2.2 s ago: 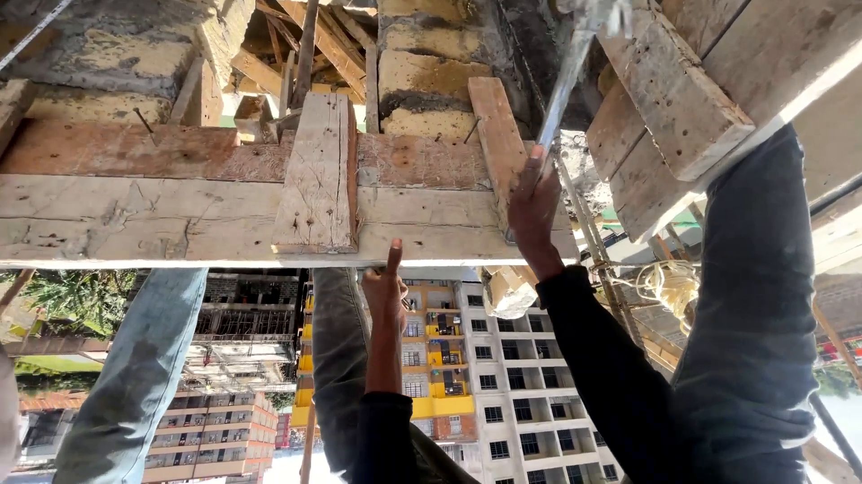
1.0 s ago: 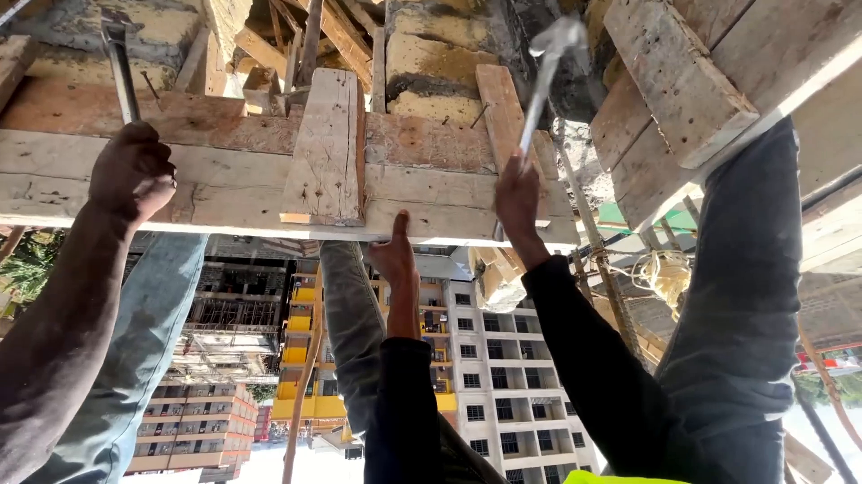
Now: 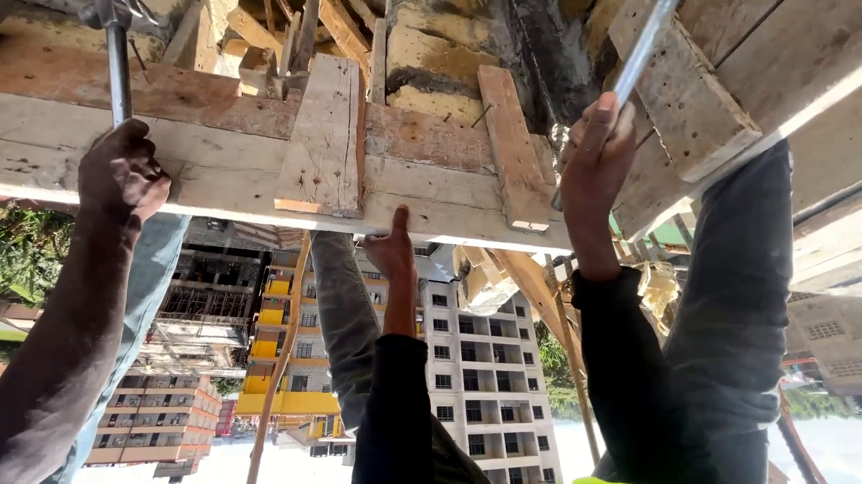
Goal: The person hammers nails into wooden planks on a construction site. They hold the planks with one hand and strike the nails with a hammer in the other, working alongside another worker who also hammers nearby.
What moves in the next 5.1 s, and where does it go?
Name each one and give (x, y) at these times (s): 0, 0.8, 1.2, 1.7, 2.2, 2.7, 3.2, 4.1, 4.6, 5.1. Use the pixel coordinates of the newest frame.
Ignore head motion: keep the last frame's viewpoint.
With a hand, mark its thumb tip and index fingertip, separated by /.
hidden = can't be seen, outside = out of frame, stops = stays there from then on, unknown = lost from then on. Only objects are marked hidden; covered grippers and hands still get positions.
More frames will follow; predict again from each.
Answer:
steel claw hammer: (633, 67) (722, 48) (632, 73) (523, 121) (728, 75) (716, 33) (519, 130) (574, 70) (505, 149) (773, 25)
left hand: (407, 208)/(391, 234) (407, 204)/(397, 236) (414, 205)/(404, 233) (421, 208)/(407, 232) (416, 207)/(406, 237) (420, 201)/(409, 232) stops
right hand: (607, 99)/(579, 120) (664, 85)/(632, 99) (620, 103)/(603, 129) (520, 159)/(519, 176) (664, 106)/(638, 114) (691, 59)/(669, 79) (515, 149)/(510, 169) (564, 107)/(554, 130) (507, 164)/(503, 178) (710, 64)/(659, 88)

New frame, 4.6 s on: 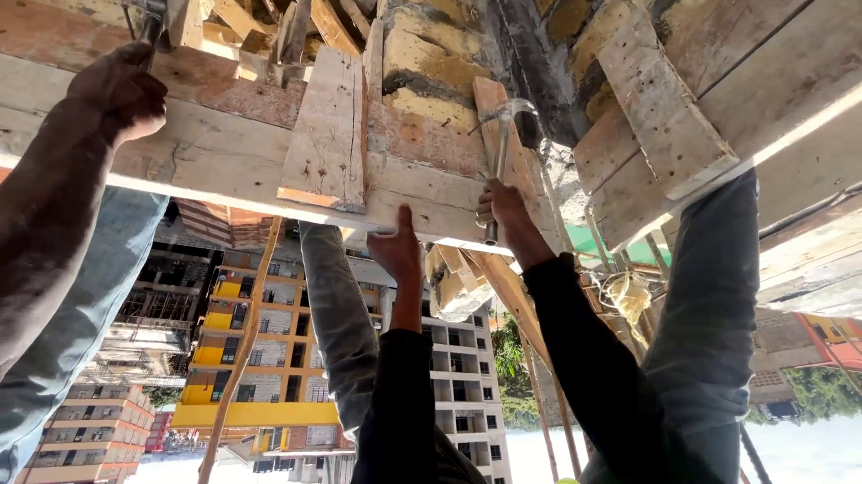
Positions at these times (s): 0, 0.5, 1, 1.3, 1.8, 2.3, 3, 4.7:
steel claw hammer: (501, 159) (772, 64) (697, 42) (679, 78) (835, 31) (546, 98) (527, 106) (731, 143)
right hand: (501, 174)/(498, 187) (714, 93)/(662, 111) (656, 95)/(638, 117) (583, 139)/(572, 143) (720, 45)/(693, 64) (546, 140)/(543, 157) (528, 143)/(530, 159) (840, 43)/(800, 51)

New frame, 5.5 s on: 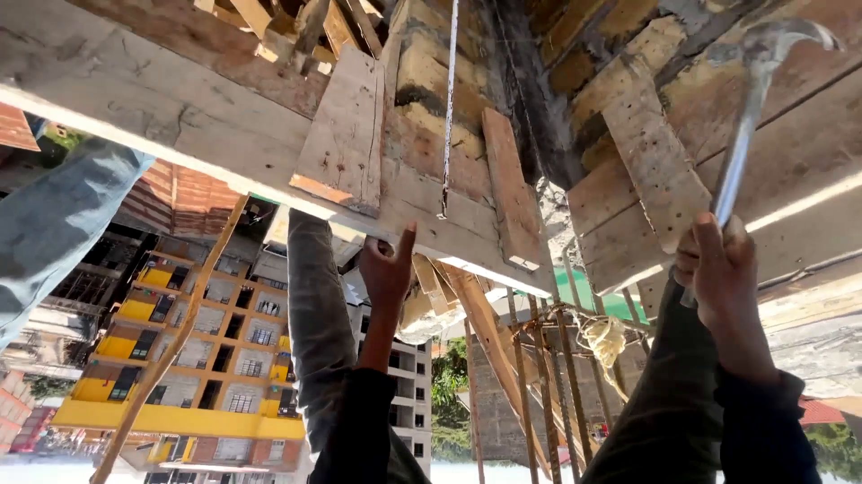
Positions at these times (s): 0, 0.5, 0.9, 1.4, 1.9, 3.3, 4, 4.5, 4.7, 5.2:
steel claw hammer: (738, 148) (660, 187) (657, 176) (646, 186) (642, 181) (640, 183) (635, 181) (578, 201) (527, 296) (527, 399)
left hand: (406, 230)/(390, 257) (250, 236)/(222, 198) (317, 240)/(261, 228) (281, 157)/(271, 183) (229, 195)/(242, 195) (236, 195)/(245, 196) (240, 197)/(239, 193) (228, 221)/(236, 225) (291, 241)/(253, 219) (235, 190)/(259, 192)
right hand: (692, 207)/(708, 239) (648, 226)/(650, 249) (645, 215)/(651, 239) (631, 221)/(626, 231) (631, 218)/(623, 231) (630, 220)/(620, 232) (624, 220)/(615, 231) (590, 286)/(597, 282) (575, 327)/(585, 301) (566, 391)/(568, 368)

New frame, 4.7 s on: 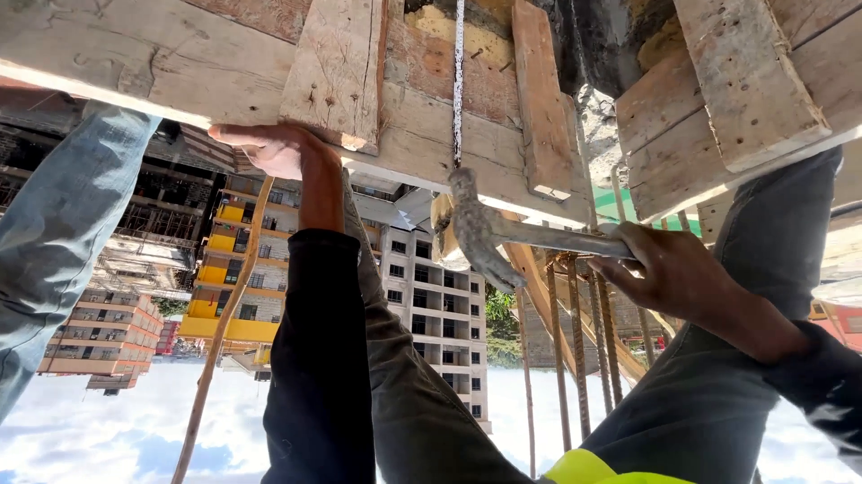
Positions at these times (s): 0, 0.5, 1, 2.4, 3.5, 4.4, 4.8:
steel claw hammer: (545, 238) (544, 341) (572, 348) (579, 226) (592, 215) (578, 228) (565, 95)
left hand: (303, 184)/(264, 162) (221, 138)/(258, 135) (224, 142)/(254, 138) (225, 132)/(248, 131) (203, 145)/(240, 126) (209, 141)/(233, 135) (227, 133)/(255, 128)
right hand: (597, 272)/(613, 243) (585, 335)/(590, 312) (614, 344)/(614, 312) (597, 256)/(614, 229) (626, 237)/(623, 212) (597, 251)/(616, 219) (552, 116)/(533, 141)

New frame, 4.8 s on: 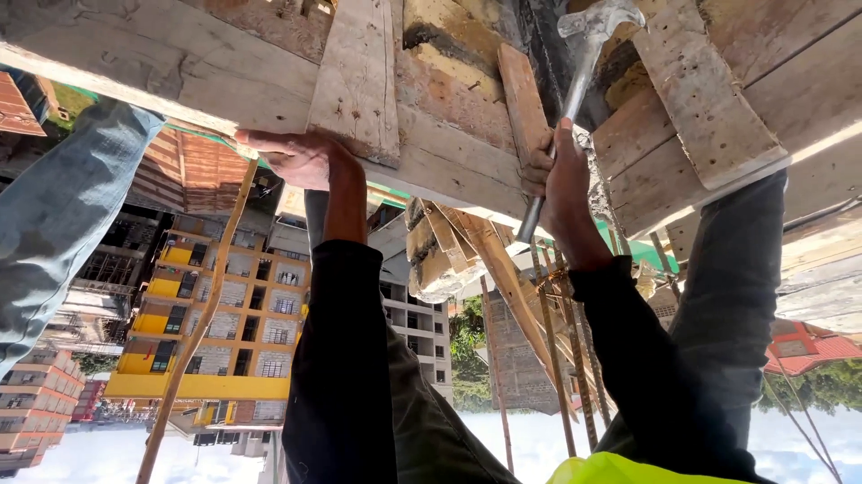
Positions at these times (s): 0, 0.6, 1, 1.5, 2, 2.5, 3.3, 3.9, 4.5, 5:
steel claw hammer: (574, 105) (538, 139) (632, 181) (631, 155) (650, 142) (652, 144) (650, 144) (644, 143) stops
left hand: (252, 131)/(268, 133) (265, 138)/(279, 140) (233, 140)/(248, 139) (296, 193)/(260, 173) (369, 193)/(361, 202) (458, 206)/(451, 233) stops
right hand: (562, 124)/(544, 147) (533, 148)/(531, 167) (615, 207)/(637, 227) (621, 178)/(638, 198) (636, 164)/(624, 178) (641, 160)/(625, 175) (640, 158)/(623, 172) (633, 159)/(616, 172) stops

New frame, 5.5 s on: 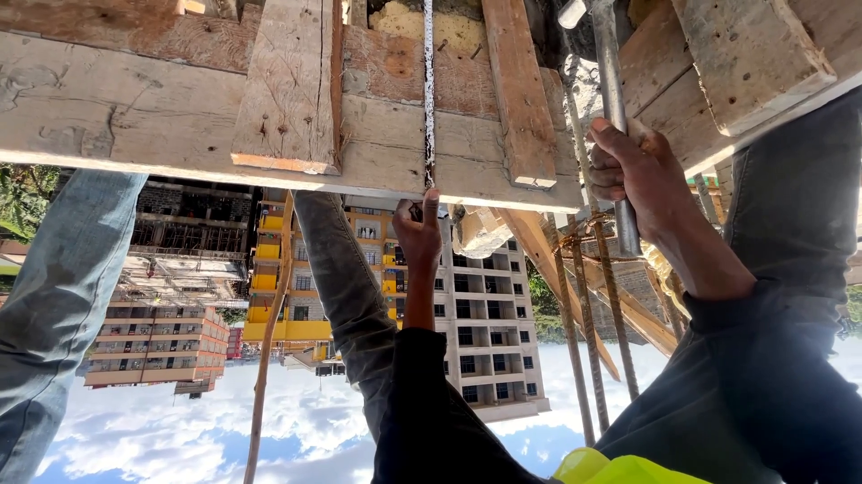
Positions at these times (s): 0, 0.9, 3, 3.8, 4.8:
steel claw hammer: (612, 97) (590, 106) (583, 235) (566, 364) (583, 270)
left hand: (431, 188)/(429, 216) (439, 189)/(433, 215) (189, 182)/(210, 165) (195, 175)/(220, 170) (272, 188)/(241, 154)
right hand: (594, 122)/(586, 138) (574, 133)/(571, 146) (594, 237)/(598, 204) (599, 363)/(602, 331) (590, 295)/(608, 263)

